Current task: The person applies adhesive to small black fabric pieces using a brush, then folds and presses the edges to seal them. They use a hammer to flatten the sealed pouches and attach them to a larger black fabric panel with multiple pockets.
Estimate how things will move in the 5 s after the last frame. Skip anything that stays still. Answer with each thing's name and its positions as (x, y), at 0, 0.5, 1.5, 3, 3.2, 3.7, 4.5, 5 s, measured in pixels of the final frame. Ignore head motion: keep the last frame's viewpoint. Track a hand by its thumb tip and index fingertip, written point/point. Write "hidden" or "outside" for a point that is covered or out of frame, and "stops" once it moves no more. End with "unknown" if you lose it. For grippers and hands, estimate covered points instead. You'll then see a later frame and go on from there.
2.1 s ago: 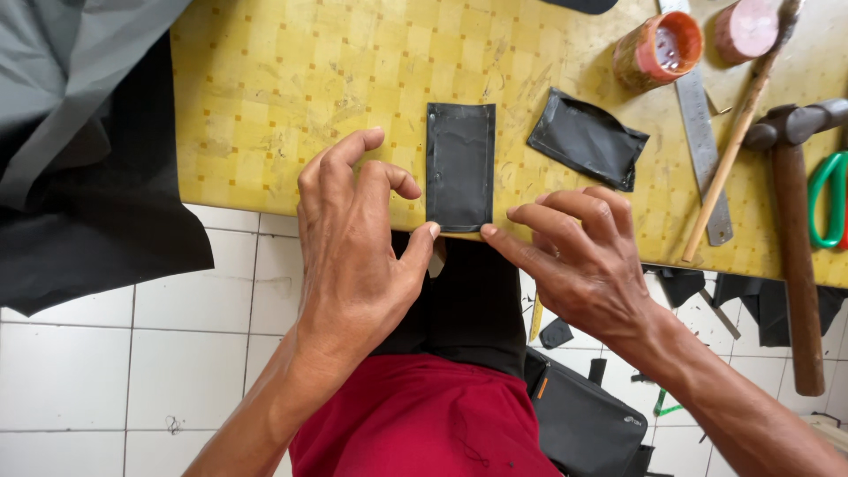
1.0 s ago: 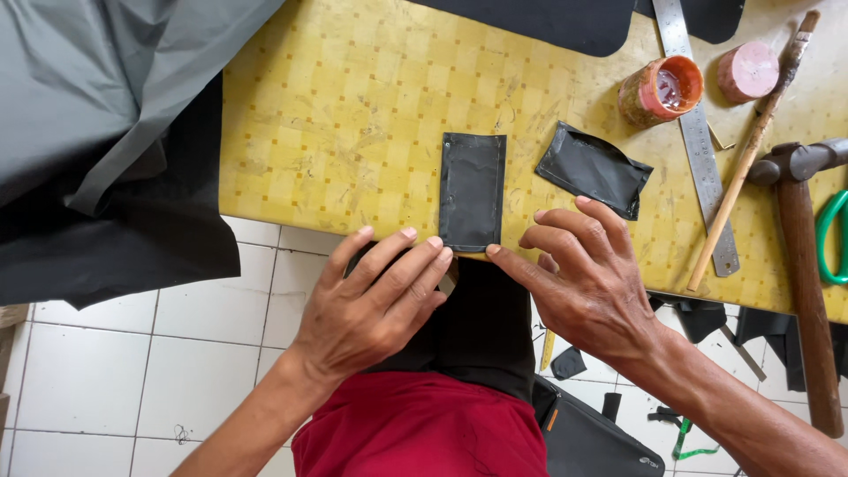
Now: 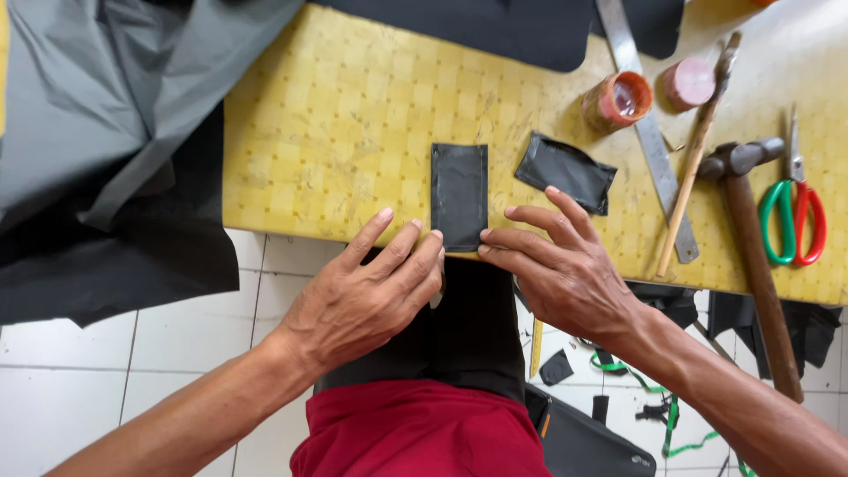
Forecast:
flat black fabric piece with folded edges: (458, 197) (461, 197) (466, 195) (461, 198) (460, 193) (461, 196) (463, 195) (469, 219)
hammer with wooden handle: (750, 238) (750, 238) (750, 238) (750, 238) (750, 238) (750, 238) (750, 238) (773, 234)
left hand: (422, 273)/(437, 253) (415, 272)/(436, 251) (457, 282)/(449, 191) (429, 184)/(423, 136) (449, 224)/(432, 170) (451, 265)/(443, 222) (443, 276)/(445, 253) (529, 288)/(520, 248)
right hand: (519, 250)/(485, 256) (524, 235)/(486, 224) (522, 230)/(490, 222) (528, 232)/(489, 221) (529, 234)/(488, 220) (529, 234)/(488, 222) (487, 242)/(494, 229) (729, 200)/(757, 181)

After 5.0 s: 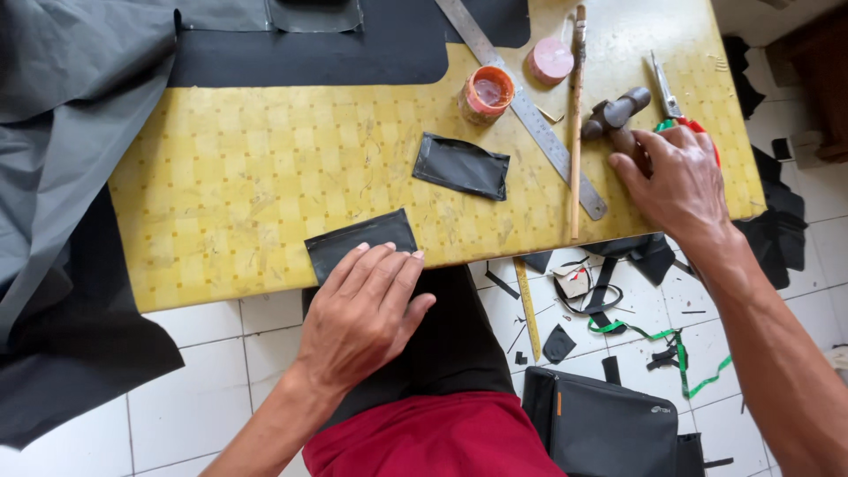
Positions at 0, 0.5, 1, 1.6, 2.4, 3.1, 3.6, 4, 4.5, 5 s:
flat black fabric piece with folded edges: (362, 246) (358, 253) (354, 253) (358, 253) (358, 252) (368, 283) (390, 240) (410, 242) (423, 209) (378, 283)
hammer with wooden handle: (659, 179) (722, 170) (503, 235) (508, 264) (522, 282) (660, 183) (678, 180) (664, 181) stops
left hand: (433, 293)/(418, 258) (411, 291)/(394, 260) (407, 292)/(389, 262) (408, 299)/(393, 261) (398, 296)/(393, 262) (355, 269)/(325, 219) (367, 235)/(350, 188) (392, 234)/(374, 191) (339, 244)/(311, 201) (360, 273)/(365, 257)
right hand: (613, 159)/(634, 135) (717, 130)/(698, 150) (449, 230)/(446, 196) (449, 264)/(440, 228) (465, 285)/(466, 258) (605, 174)/(616, 127) (613, 165)/(624, 129) (593, 169)/(592, 155) (433, 219)/(432, 219) (461, 281)/(459, 288)

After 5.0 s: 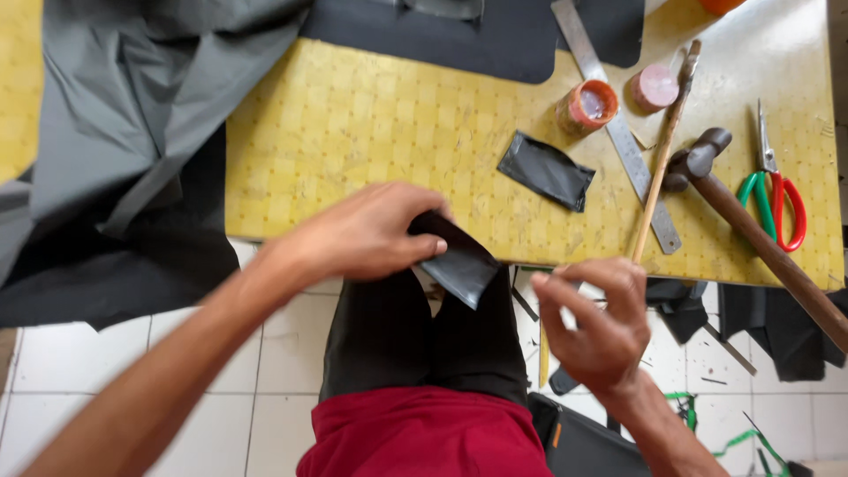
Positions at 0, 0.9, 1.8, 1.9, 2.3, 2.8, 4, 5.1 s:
flat black fabric piece with folded edges: (454, 258) (474, 208) (466, 210) (467, 206) stops
curled black fabric piece: (546, 170) (546, 170) (584, 169) (578, 180) (582, 176) (571, 174) stops
left hand: (442, 244)/(444, 231) (423, 258)/(440, 236) (447, 250)/(441, 230) (451, 251)/(444, 224) (456, 257)/(451, 234) (443, 253)/(442, 243) (447, 238)/(438, 249) (441, 231)/(440, 244)
right hand: (538, 276)/(538, 282) (470, 282)/(487, 202) (553, 201)/(577, 151) (573, 179)/(571, 159) (559, 183)/(560, 198) (505, 251)/(512, 240) (485, 246)/(493, 251) (484, 248)/(500, 256)

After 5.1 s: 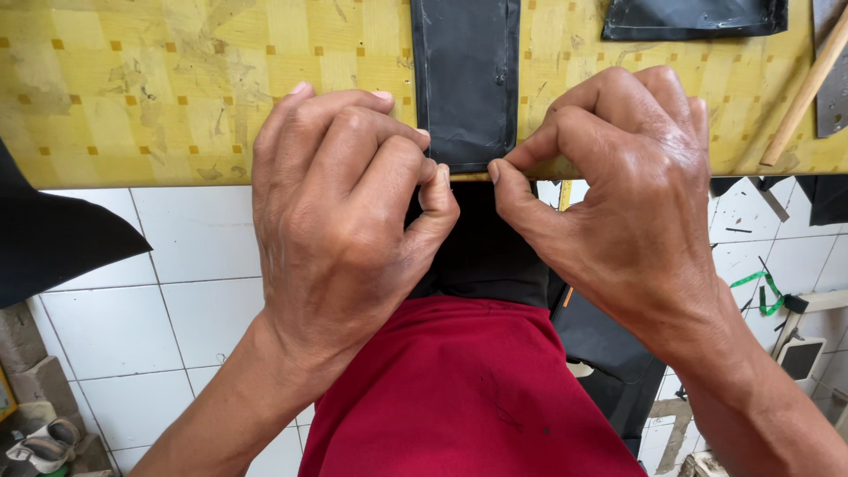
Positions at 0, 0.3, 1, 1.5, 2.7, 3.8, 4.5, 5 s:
flat black fabric piece with folded edges: (465, 77) (463, 78) (452, 84) (448, 82) (429, 77) (455, 48) (447, 39) (447, 41)
hammer with wooden handle: outside outside outside outside outside outside (813, 113) (802, 127)
left hand: (420, 147)/(418, 179) (425, 164)/(387, 124) (411, 173)/(375, 138) (406, 168)/(373, 140) (432, 161)/(433, 145) (472, 96)/(489, 50) (461, 96)/outside (463, 98)/outside
right hand: (502, 159)/(530, 178) (504, 162)/(539, 163) (509, 154)/(453, 175) (546, 150)/(483, 170) outside outside (659, 71)/outside (659, 80)/(669, 22)

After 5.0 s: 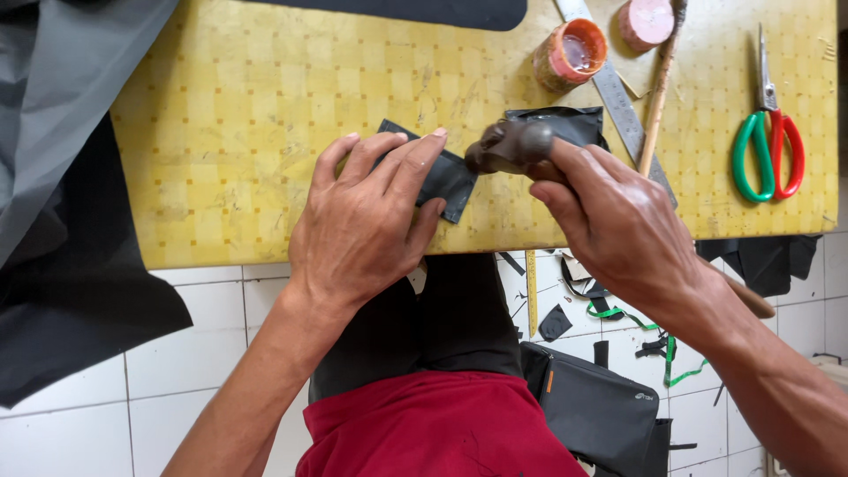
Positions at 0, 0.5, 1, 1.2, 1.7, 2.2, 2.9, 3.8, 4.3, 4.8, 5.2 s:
flat black fabric piece with folded edges: (424, 171) (427, 171) (425, 172) (422, 171) (424, 172) (423, 172) (419, 171) (449, 226) (354, 15) outside outside
hammer with wooden handle: (610, 205) (603, 235) (602, 243) (610, 218) (593, 195) (566, 161) (540, 155) (781, 179) (768, 146) hidden hidden
left hand: (435, 200)/(440, 134) (438, 199)/(444, 131) (433, 200)/(440, 134) (433, 200)/(437, 134) (439, 206)/(416, 101) (445, 208)/(379, 78) (445, 205)/(365, 73) (423, 243)/(440, 235) outside outside outside
right hand: (540, 186)/(540, 159) (531, 216)/(530, 189) (521, 233)/(518, 196) (543, 200)/(545, 167) (514, 168)/(507, 124) (479, 141)/(473, 101) (452, 129)/(441, 86) (704, 157)/(727, 106) (763, 94)/(793, 34) outside outside

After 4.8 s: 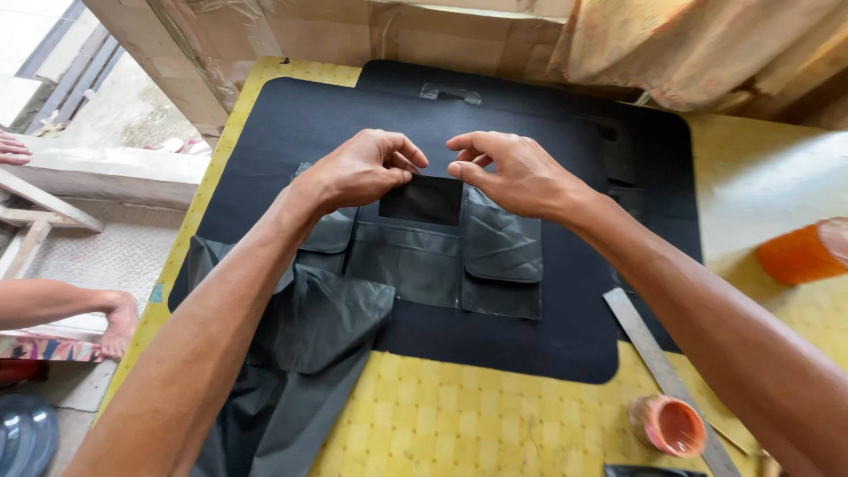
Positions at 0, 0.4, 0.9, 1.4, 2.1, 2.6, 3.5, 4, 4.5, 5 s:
left hand: (408, 180)/(428, 171) (378, 164)/(395, 149) (373, 187)/(383, 180) (390, 208)/(394, 196) (385, 209)/(388, 197) (382, 207)/(391, 215) (384, 188)/(410, 181) (393, 197)/(409, 188) (393, 201)/(410, 191) (393, 199)/(409, 196)
right hand: (456, 172)/(449, 149) (438, 187)/(432, 175) (435, 191)/(431, 177) (439, 197)/(434, 171) (439, 213)/(435, 188) (438, 217)/(431, 199) (447, 201)/(433, 196) (442, 194)/(437, 180) (441, 210)/(436, 186) (443, 212)/(440, 184)

